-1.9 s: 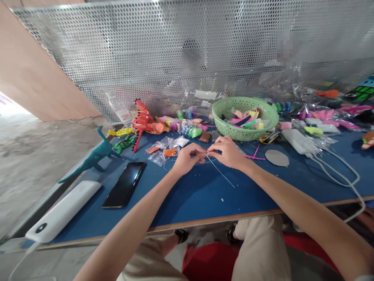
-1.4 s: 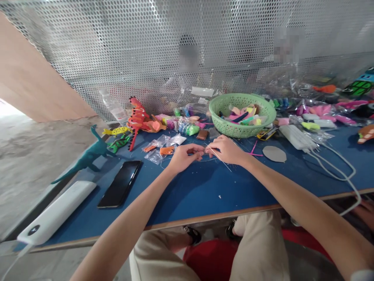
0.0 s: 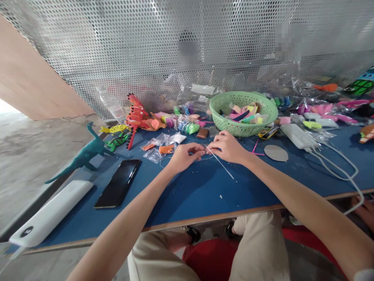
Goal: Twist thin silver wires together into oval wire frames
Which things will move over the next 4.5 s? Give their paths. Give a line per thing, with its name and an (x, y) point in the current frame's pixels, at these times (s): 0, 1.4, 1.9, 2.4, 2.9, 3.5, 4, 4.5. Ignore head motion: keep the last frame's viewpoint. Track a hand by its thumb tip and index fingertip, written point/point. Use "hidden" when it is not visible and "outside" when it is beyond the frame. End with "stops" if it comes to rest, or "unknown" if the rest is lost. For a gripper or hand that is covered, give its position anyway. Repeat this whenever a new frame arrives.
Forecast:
right hand: (208, 150)/(208, 153) (209, 150)/(207, 151) (208, 151)/(208, 151) (209, 149)/(207, 150) (209, 150)/(204, 149) (209, 150)/(206, 152) (208, 151)/(205, 150) (204, 147)/(203, 147)

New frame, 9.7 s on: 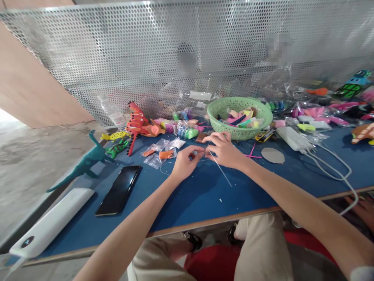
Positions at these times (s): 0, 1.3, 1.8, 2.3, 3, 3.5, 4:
left hand: (203, 154)/(204, 151) (206, 156)/(204, 153) (206, 155)/(206, 154) (206, 159)/(209, 158) (204, 153)/(203, 153) stops

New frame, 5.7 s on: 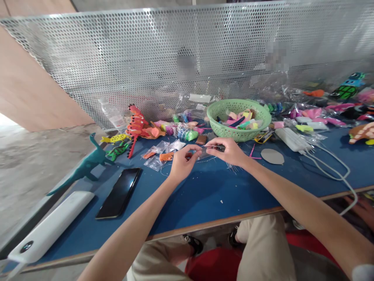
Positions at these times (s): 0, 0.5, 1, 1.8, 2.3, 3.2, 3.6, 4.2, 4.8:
left hand: (201, 152)/(201, 152) (202, 155)/(203, 154) (203, 155)/(203, 154) (201, 153)/(200, 152) (205, 159)/(205, 157) (202, 152)/(201, 151) (202, 154)/(203, 153) (202, 153)/(201, 152) (205, 158)/(206, 157)
right hand: (207, 152)/(205, 149) (206, 154)/(204, 154) (207, 160)/(210, 157) (205, 156)/(203, 156) (208, 158)/(208, 163) (205, 152)/(203, 152) (204, 156)/(205, 157) (207, 156)/(202, 157) (208, 158)/(208, 162)

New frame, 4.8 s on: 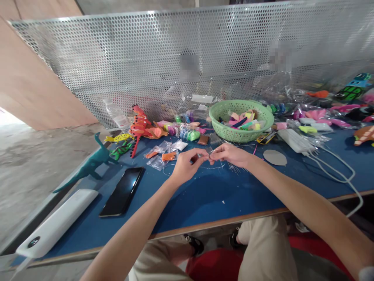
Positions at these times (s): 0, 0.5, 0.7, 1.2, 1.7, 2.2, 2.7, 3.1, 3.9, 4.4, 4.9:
thin silver wire strands: (209, 159) (204, 153) (204, 153) (205, 153) (206, 158) (203, 155) (203, 155) (204, 153) (204, 153) (204, 156) (199, 145)
left hand: (207, 158)/(208, 157) (204, 151)/(202, 152) (204, 152)/(202, 152) (203, 152)/(202, 153) (205, 155)/(205, 155) (202, 152)/(201, 153) (202, 152)/(201, 152) (203, 151)/(201, 151) (202, 153)/(201, 153) (202, 155)/(203, 155) (197, 150)/(200, 148)
right hand: (210, 158)/(210, 162) (207, 154)/(205, 151) (208, 153)/(205, 152) (207, 151)/(207, 153) (207, 159)/(208, 160) (206, 154)/(206, 153) (207, 154)/(203, 153) (206, 150)/(206, 150) (208, 153)/(206, 154) (207, 154)/(206, 158) (213, 146)/(203, 142)

